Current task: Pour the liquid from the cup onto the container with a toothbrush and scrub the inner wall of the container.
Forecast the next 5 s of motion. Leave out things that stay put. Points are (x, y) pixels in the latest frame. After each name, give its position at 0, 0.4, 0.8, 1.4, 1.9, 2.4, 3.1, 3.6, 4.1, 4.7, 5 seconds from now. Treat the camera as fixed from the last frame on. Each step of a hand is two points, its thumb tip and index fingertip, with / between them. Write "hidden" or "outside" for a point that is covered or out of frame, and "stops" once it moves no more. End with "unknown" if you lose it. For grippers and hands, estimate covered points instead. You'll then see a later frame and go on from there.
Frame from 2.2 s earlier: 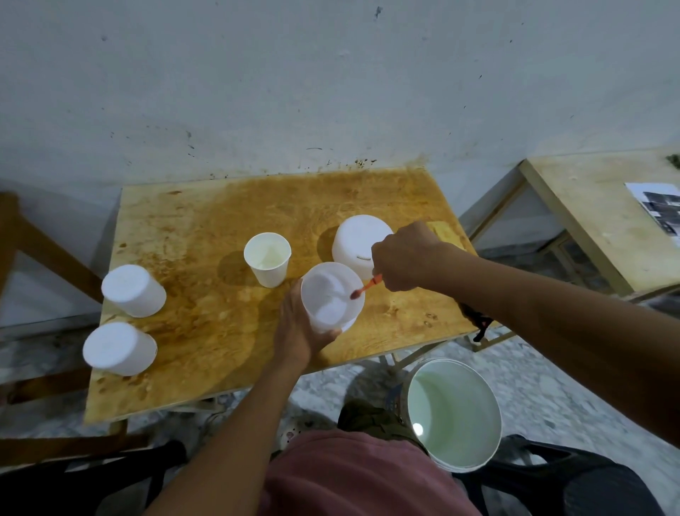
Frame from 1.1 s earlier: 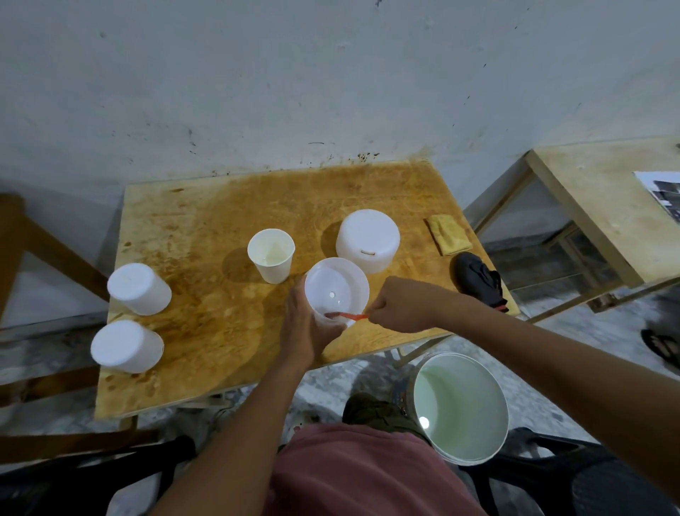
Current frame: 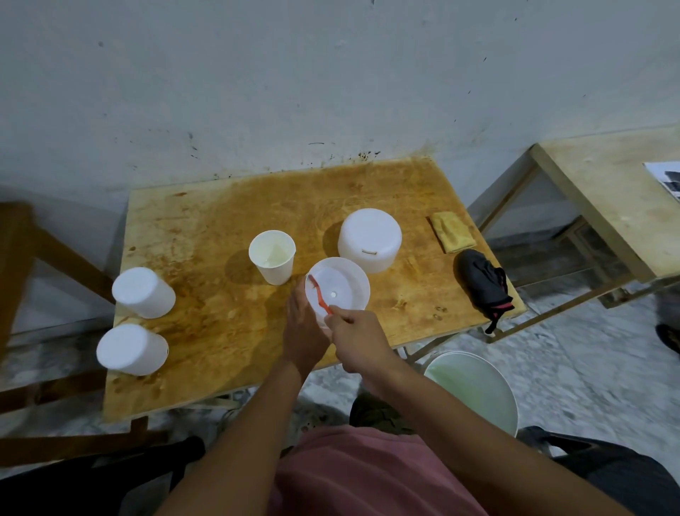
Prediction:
orange toothbrush: (322, 300) (332, 315) (350, 290) (348, 298) (349, 300) (351, 299) (332, 304) (335, 310) (350, 279) (350, 297) (354, 289)
left hand: (337, 306)/(308, 285) (352, 325)/(303, 278) (335, 293)/(309, 276) (349, 313)/(308, 278) (349, 317)/(307, 278) (356, 317)/(310, 276) (352, 314)/(308, 277) (354, 320)/(311, 278) (339, 291)/(311, 276) (352, 301)/(310, 277) (354, 308)/(312, 278)
right hand: (332, 317)/(316, 312) (346, 322)/(336, 314) (372, 297)/(355, 286) (370, 304)/(363, 295) (372, 308)/(367, 300) (374, 315)/(353, 295) (355, 315)/(339, 302) (356, 313)/(353, 300) (375, 294)/(362, 285) (373, 303)/(374, 302) (376, 298)/(368, 294)

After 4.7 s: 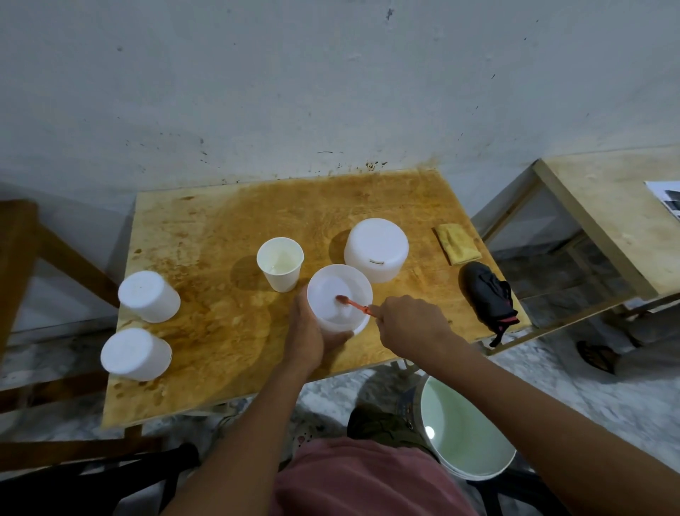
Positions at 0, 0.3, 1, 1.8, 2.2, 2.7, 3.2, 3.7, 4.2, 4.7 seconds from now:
orange toothbrush: (358, 306) (362, 299) (369, 300) (374, 305) (344, 314) (358, 292) (367, 300) (370, 312) (371, 300) (362, 290)
left hand: (360, 311)/(317, 285) (362, 318)/(318, 286) (342, 303)/(319, 284) (358, 334)/(314, 285) (356, 331)/(315, 284) (357, 334)/(314, 283) (361, 330)/(318, 283) (362, 327)/(316, 281) (360, 331)/(318, 281) (357, 332)/(316, 281)
right hand: (381, 314)/(381, 312) (385, 309)/(375, 304) (390, 308)/(385, 305) (392, 305)/(394, 309) (359, 317)/(357, 313) (377, 304)/(364, 290) (386, 305)/(383, 302) (390, 312)/(379, 312) (386, 296)/(387, 297) (379, 286)/(376, 285)

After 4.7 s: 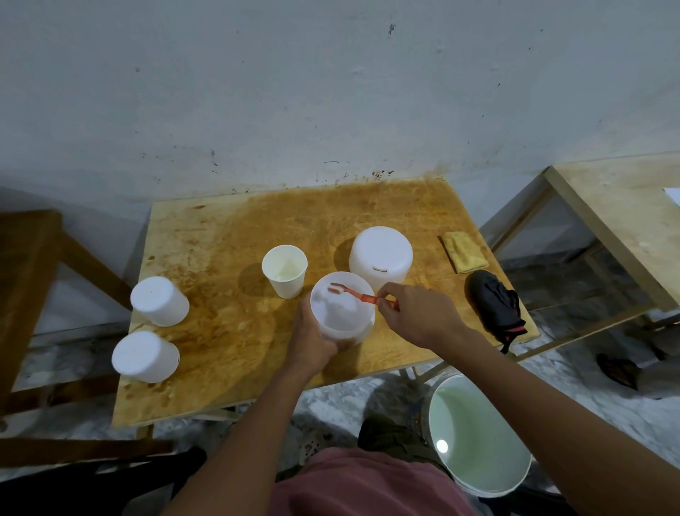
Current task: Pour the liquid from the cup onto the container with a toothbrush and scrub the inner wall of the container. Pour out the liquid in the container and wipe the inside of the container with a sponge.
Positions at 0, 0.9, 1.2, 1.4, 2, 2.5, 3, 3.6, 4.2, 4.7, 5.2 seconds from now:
open white plastic container: (342, 306) (344, 308) (344, 309) (344, 308) (341, 307) (342, 309) (359, 320) (485, 420) (512, 437) (508, 429) (507, 423)
orange toothbrush: (363, 297) (291, 269) (292, 270) (297, 265) (309, 260) stops
left hand: (359, 340)/(319, 288) (357, 335)/(321, 288) (357, 336)/(322, 288) (360, 336)/(321, 288) (357, 337)/(322, 288) (312, 299)/(315, 289) (325, 302)/(331, 296) (474, 413)/(459, 378) (491, 412)/(484, 405) (450, 413)/(434, 399) (430, 416)/(436, 406)
right hand: (380, 293)/(377, 293) (301, 259)/(312, 253) (299, 257)/(301, 247) (302, 251)/(304, 239) (373, 286)/(379, 288) (365, 293)/(363, 294) (389, 309)/(385, 305) (520, 420)/(507, 410) (530, 452)/(527, 440) (508, 439)/(525, 434) (497, 437)/(528, 426)

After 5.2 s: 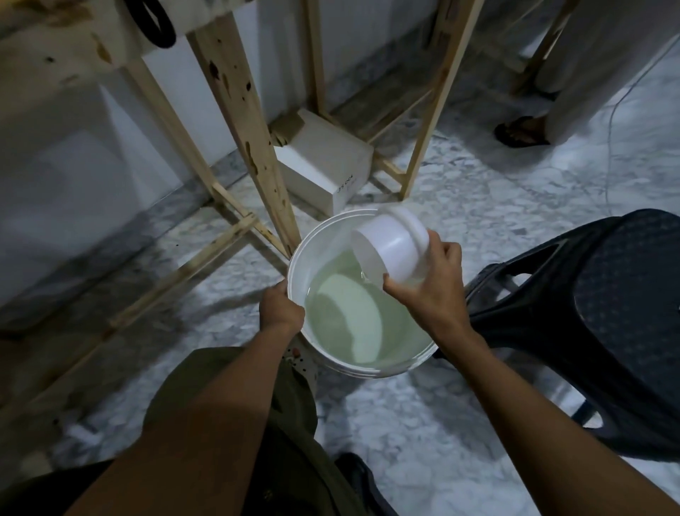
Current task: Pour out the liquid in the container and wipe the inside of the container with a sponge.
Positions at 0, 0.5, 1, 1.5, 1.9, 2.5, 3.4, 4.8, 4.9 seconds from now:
open white plastic container: (389, 247) (385, 240) (381, 240) (380, 249) (378, 249) (385, 252) (269, 236) hidden hidden
left hand: (296, 309)/(303, 289) (292, 309)/(298, 288) (293, 308)/(288, 280) (292, 308)/(286, 281) (293, 308)/(288, 281) (293, 309)/(295, 286) (296, 316)/(207, 161) unknown
right hand: (381, 277)/(420, 231) (382, 281)/(416, 221) (382, 284)/(413, 223) (381, 290)/(410, 231) (377, 292)/(410, 235) (378, 288)/(417, 237) (339, 168)/(331, 177) outside outside

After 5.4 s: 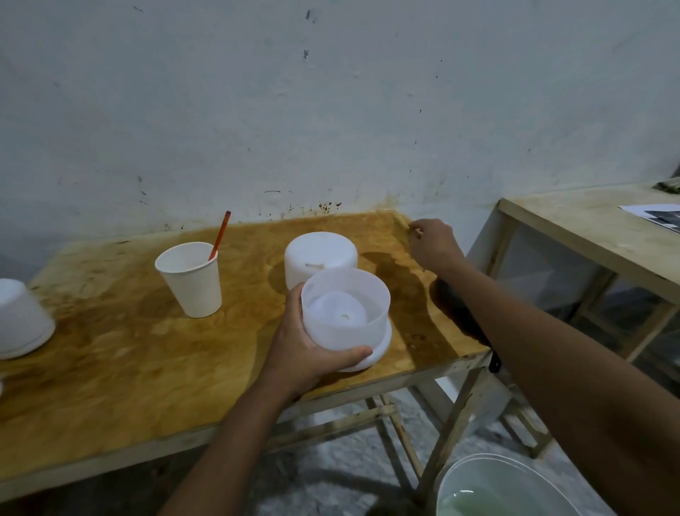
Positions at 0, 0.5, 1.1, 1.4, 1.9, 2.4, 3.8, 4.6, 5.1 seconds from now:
open white plastic container: (346, 316) (337, 335) (274, 327) (269, 324) (267, 326) (268, 324) (266, 333) (275, 321) (270, 339)
yellow sponge: (405, 222) (343, 290) (271, 304) (263, 328) (284, 316) (280, 324) (272, 297) (268, 338) (261, 311)
left hand: (366, 353)/(317, 281) (359, 372)/(314, 281) (309, 371)/(249, 282) (305, 378)/(241, 291) (305, 373)/(243, 289) (305, 369)/(240, 292) (304, 370)/(238, 289) (299, 370)/(237, 293) (299, 375)/(240, 294)
right hand: (413, 232)/(410, 226) (358, 286)/(340, 274) (276, 324)/(261, 320) (266, 347)/(243, 351) (305, 317)/(269, 318) (296, 325)/(265, 313) (278, 312)/(269, 296) (250, 345)/(239, 353) (244, 314)/(227, 308)

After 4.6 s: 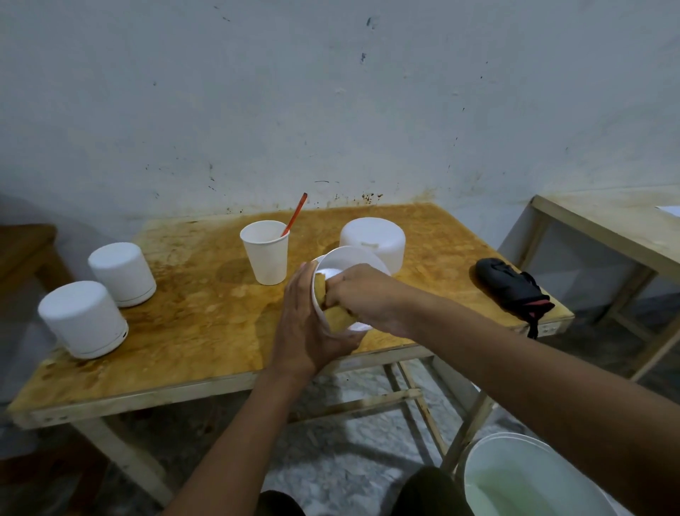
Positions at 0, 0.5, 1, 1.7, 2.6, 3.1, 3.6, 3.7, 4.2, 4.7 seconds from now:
open white plastic container: (346, 285) (340, 300) (343, 295) stops
yellow sponge: (330, 304) (326, 280) (342, 255) (339, 274) (331, 297) (327, 294) (345, 304) (338, 281) (345, 316) (346, 285)
right hand: (329, 302)/(321, 306) (324, 276)/(314, 269) (339, 257)/(330, 243) (360, 275)/(349, 273) (340, 299)/(324, 295) (330, 284)/(313, 281) (357, 290)/(329, 297) (348, 271)/(318, 270) (364, 300)/(344, 327) (365, 280)/(354, 276)

